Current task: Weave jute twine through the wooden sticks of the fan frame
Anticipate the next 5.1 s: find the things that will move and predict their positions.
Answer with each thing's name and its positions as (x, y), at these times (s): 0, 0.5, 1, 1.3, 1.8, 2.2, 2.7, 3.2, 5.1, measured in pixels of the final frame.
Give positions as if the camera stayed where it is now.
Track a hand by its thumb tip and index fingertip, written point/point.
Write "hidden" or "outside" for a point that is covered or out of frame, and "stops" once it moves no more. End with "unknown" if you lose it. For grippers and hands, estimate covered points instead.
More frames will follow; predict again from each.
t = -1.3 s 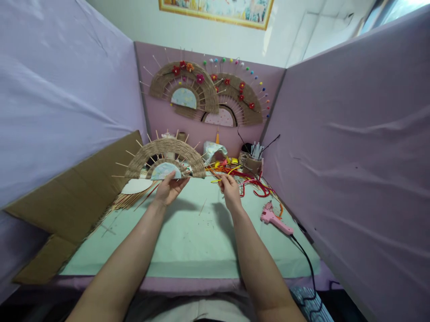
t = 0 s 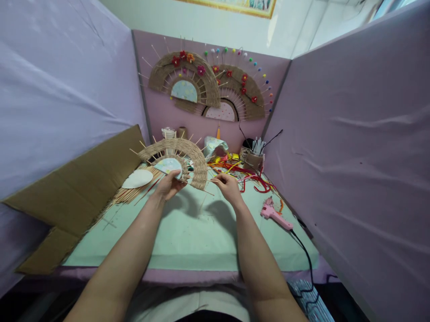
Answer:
semicircular jute and stick fan frame: (176, 157) (175, 158) (185, 164) (184, 165) (182, 164) (188, 167) (187, 166) (190, 169) (191, 178)
left hand: (181, 171)/(182, 168) (182, 171)/(179, 170) (186, 175)/(186, 174) (182, 173)/(183, 172) (177, 170)/(182, 169) (181, 173)/(184, 175) (180, 173)/(183, 175) (181, 177)/(183, 176) (180, 182)/(183, 178)
right hand: (212, 178)/(213, 183) (209, 181)/(212, 184) (207, 182)/(211, 185) (208, 181)/(211, 184) (209, 181)/(210, 184) (210, 179)/(213, 183) (214, 177)/(216, 180) (217, 175)/(217, 179) (220, 173)/(223, 172)

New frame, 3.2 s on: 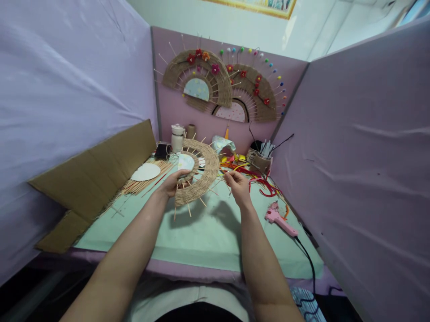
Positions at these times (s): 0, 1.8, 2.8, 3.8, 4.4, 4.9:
semicircular jute and stick fan frame: (198, 166) (198, 175) (179, 161) (167, 156) (162, 155) (170, 154)
ball of jute twine: hidden hidden (200, 153) (200, 153) (196, 150) (204, 162)
left hand: (189, 173)/(191, 173) (188, 178)/(190, 174) (172, 163)/(185, 158) (157, 161)/(168, 160) (156, 160)/(165, 158) (167, 160)/(175, 156)
right hand: (225, 174)/(224, 178) (227, 172)/(231, 172) (189, 188)/(186, 189) (203, 156)/(203, 146) (198, 155)/(198, 146) (201, 171)/(215, 162)

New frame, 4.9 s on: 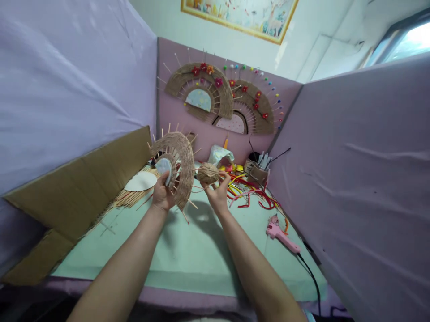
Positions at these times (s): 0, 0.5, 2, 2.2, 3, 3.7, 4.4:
semicircular jute and stick fan frame: (174, 165) (192, 174) (194, 177) (193, 177) (181, 180) (182, 183) (182, 183)
ball of jute twine: (208, 174) (209, 182) (206, 195) (205, 195) (221, 181) (208, 184) (194, 175)
left hand: (170, 170)/(179, 166) (183, 177)/(193, 171) (185, 181)/(192, 179) (184, 180)/(192, 179) (177, 179)/(170, 176) (201, 191)/(200, 184) (186, 179)/(184, 178)
right hand: (205, 183)/(220, 173) (206, 190)/(216, 179) (211, 190)/(210, 193) (208, 190)/(209, 191) (220, 184)/(228, 183) (205, 191)/(215, 182) (212, 198)/(210, 190)

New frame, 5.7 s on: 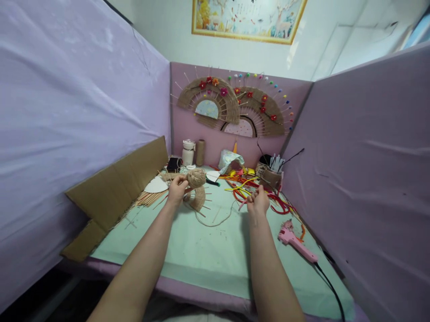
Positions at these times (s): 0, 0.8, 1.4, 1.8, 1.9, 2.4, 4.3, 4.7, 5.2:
ball of jute twine: (196, 178) (211, 193) (212, 191) (211, 194) (205, 187) (209, 190) (201, 184) (216, 195) (215, 199)
left hand: (189, 182)/(187, 180) (200, 194)/(201, 191) (203, 192)/(201, 188) (201, 194)/(201, 191) (197, 189)/(195, 187) (200, 192)/(198, 187) (193, 186)/(191, 184) (204, 197)/(205, 192) (205, 197)/(203, 194)
right hand: (261, 183)/(258, 191) (229, 183)/(231, 194) (238, 180)/(231, 178) (232, 181)/(237, 191) (239, 180)/(243, 191) (249, 181)/(250, 178) (269, 184)/(265, 187) (228, 183)/(215, 192) (231, 181)/(218, 187)

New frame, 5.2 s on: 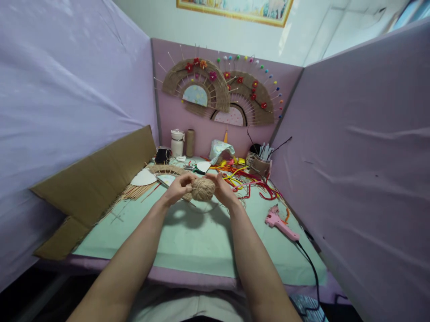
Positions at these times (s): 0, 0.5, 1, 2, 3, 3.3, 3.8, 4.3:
ball of jute twine: (203, 189) (192, 173) (188, 169) (188, 169) (197, 153) (209, 153) stops
left hand: (194, 188)/(193, 184) (183, 177)/(181, 175) (181, 178)/(180, 174) (181, 170)/(178, 168) (194, 153)/(194, 151) (191, 150)/(196, 152) (188, 158)/(187, 157) unknown
right hand: (221, 171)/(208, 177) (230, 167)/(232, 179) (251, 170)/(251, 174) (265, 172)/(259, 178) (239, 165)/(233, 174) (225, 166)/(219, 178) (225, 167)/(217, 174) (220, 176)/(226, 168)

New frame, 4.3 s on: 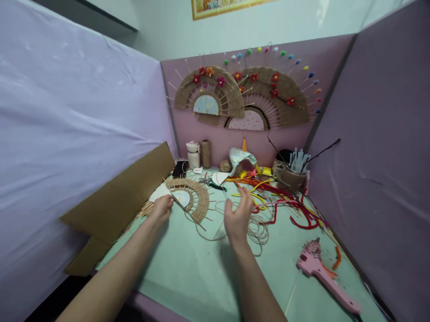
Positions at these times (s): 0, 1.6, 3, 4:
semicircular jute and stick fan frame: (188, 195) (200, 201) (200, 202) (193, 191)
right hand: (227, 200)/(236, 189) (223, 202)/(215, 203) (224, 202)/(224, 198) (228, 199)/(226, 199)

